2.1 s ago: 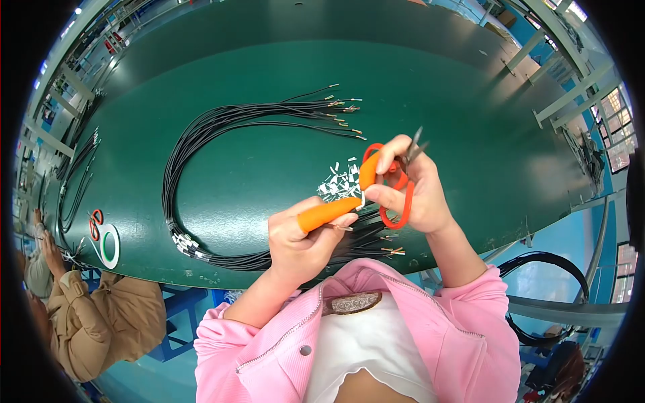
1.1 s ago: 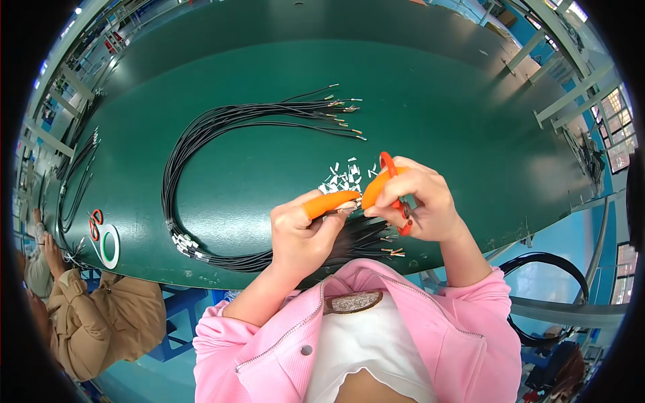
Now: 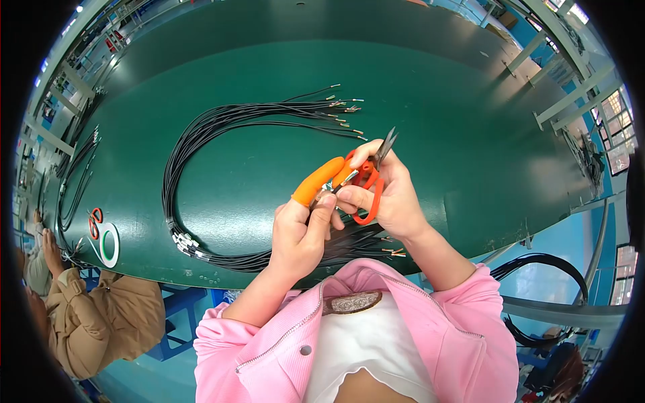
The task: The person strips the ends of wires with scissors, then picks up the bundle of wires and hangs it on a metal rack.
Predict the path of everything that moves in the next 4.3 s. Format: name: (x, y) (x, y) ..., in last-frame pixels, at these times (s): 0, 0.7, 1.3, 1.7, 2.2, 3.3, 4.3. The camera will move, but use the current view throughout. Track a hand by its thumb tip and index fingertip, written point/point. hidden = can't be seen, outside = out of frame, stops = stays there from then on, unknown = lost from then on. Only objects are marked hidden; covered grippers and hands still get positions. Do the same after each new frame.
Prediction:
red-handled scissors: (371, 176) (367, 188) (365, 195) (380, 189) (378, 237) (384, 222) (414, 201)
left hand: (327, 197)/(334, 173) (337, 210)/(329, 194) (320, 207)/(322, 199) (323, 204)/(324, 199) (321, 212)/(317, 203) (326, 212)/(323, 206) (336, 180)/(325, 167)
right hand: (344, 194)/(354, 166) (333, 218)/(343, 181) (332, 217)/(343, 190) (350, 216)/(356, 179) (356, 242)/(360, 256) (388, 210)/(361, 242) (397, 210)/(405, 191)

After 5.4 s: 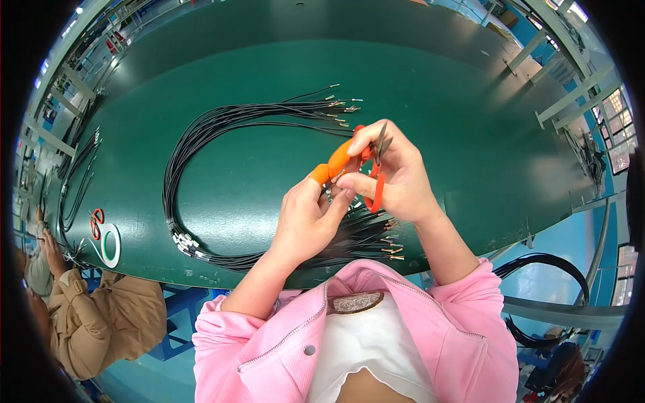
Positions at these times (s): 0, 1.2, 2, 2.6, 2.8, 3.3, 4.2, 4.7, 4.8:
red-handled scissors: (376, 169) (381, 195) (366, 210) (367, 209) (368, 210) (384, 220) (425, 189) (392, 197) (383, 186)
left hand: (348, 195)/(338, 180) (327, 205)/(338, 206) (336, 218)/(347, 218) (337, 215)/(348, 216) (343, 213)/(349, 216) (341, 197)/(337, 193) (345, 193)/(340, 187) (352, 206)/(348, 201) (360, 211)/(354, 206)
right hand: (342, 177)/(355, 155) (364, 231)/(358, 179) (357, 247)/(347, 201) (358, 240)/(351, 197) (358, 237)/(353, 200) (352, 221)/(371, 205) (390, 202)/(399, 183) (383, 202)/(375, 195) (375, 197)/(366, 185)

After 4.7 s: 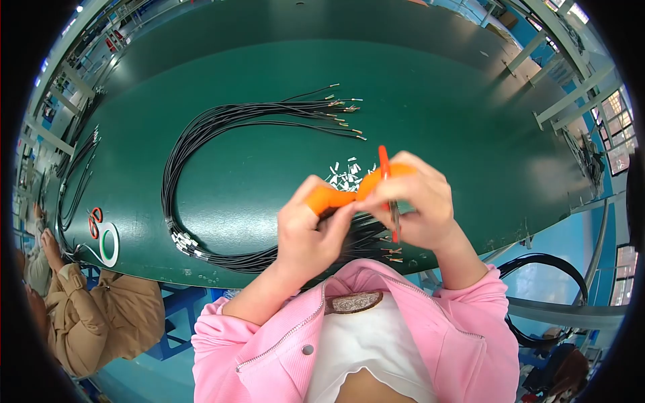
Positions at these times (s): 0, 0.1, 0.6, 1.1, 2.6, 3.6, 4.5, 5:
red-handled scissors: (391, 196) (382, 185) (397, 201) (398, 176) (400, 181) (398, 187) (404, 201) (407, 154)
right hand: (382, 201)/(374, 194) (374, 196)/(365, 184) (361, 215)/(380, 198) (367, 196)/(381, 168) (376, 207)/(386, 178) (364, 205)/(380, 178) (372, 216)/(381, 192) (376, 164)/(386, 141)

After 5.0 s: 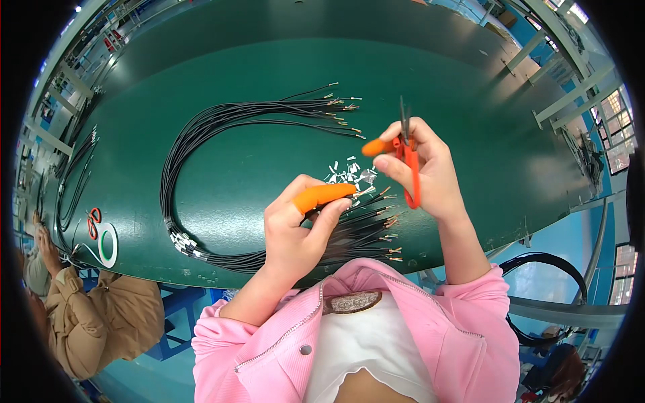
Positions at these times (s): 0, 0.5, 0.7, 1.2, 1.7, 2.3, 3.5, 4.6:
red-handled scissors: (408, 153) (366, 178) (361, 182) (365, 196) (364, 196) (388, 233) (381, 236) (440, 191)
left hand: (343, 203)/(343, 190) (323, 192)/(324, 167) (320, 195)/(320, 164) (339, 212)/(330, 193) (324, 213)/(322, 198) (327, 202)/(328, 196) (335, 215)/(334, 206) (347, 164)/(341, 161)
right hand: (377, 163)/(387, 141) (337, 203)/(348, 166) (331, 206)/(344, 170) (333, 219)/(352, 185) (334, 210)/(351, 184) (368, 248)/(369, 241) (362, 241)/(360, 248) (426, 184)/(430, 185)

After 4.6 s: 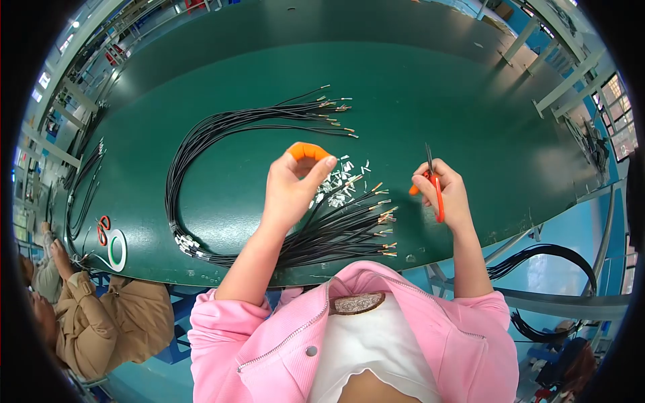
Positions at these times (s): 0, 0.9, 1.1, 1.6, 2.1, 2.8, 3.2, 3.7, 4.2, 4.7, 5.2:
red-handled scissors: (433, 184) (447, 194) stops
bundle of black wires: (173, 210) (173, 210) (173, 210) (173, 210) (174, 217) (176, 51) outside hidden outside (381, 31) hidden
left hand: (332, 160)/(327, 158) (307, 178)/(304, 161) (309, 175)/(303, 164) (244, 201)/(241, 188) (219, 272)/(220, 256) (204, 194)/(168, 113) (209, 45)/(211, 31) (190, 4)/outside outside (302, 5)/(299, 5) unknown
right hand: (415, 176)/(420, 178) (447, 199)/(451, 186) (447, 201)/(450, 189) (423, 177)/(425, 162) (259, 274)/(255, 250) (488, 202)/(507, 169) (529, 136)/(527, 104) (539, 135)/(533, 118) (514, 128)/(518, 113) (518, 128)/(524, 119) unknown

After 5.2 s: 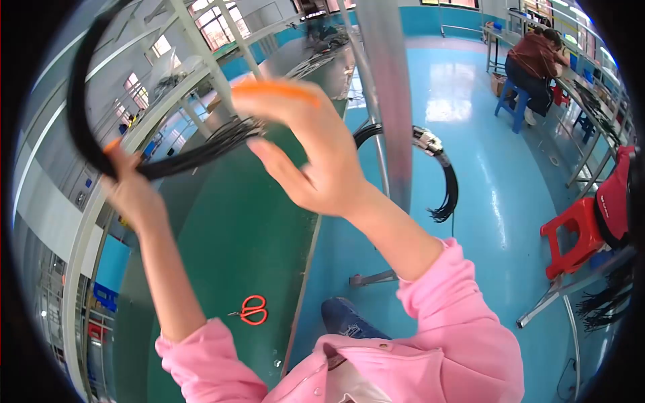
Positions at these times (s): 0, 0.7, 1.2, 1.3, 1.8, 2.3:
bundle of black wires: (81, 106) (412, 130) (410, 132) (411, 131) (378, 129) (370, 127)
left hand: (117, 150)/(117, 144) (343, 138)/(341, 135) (340, 162)/(338, 157) (338, 164)/(336, 158) (345, 170)/(344, 165) (335, 183)/(330, 169)
right hand: (261, 133)/(250, 98) (429, 204)/(423, 199) (404, 215)/(399, 211) (393, 219)/(388, 217) (394, 212)/(387, 210) (411, 197)/(406, 193)

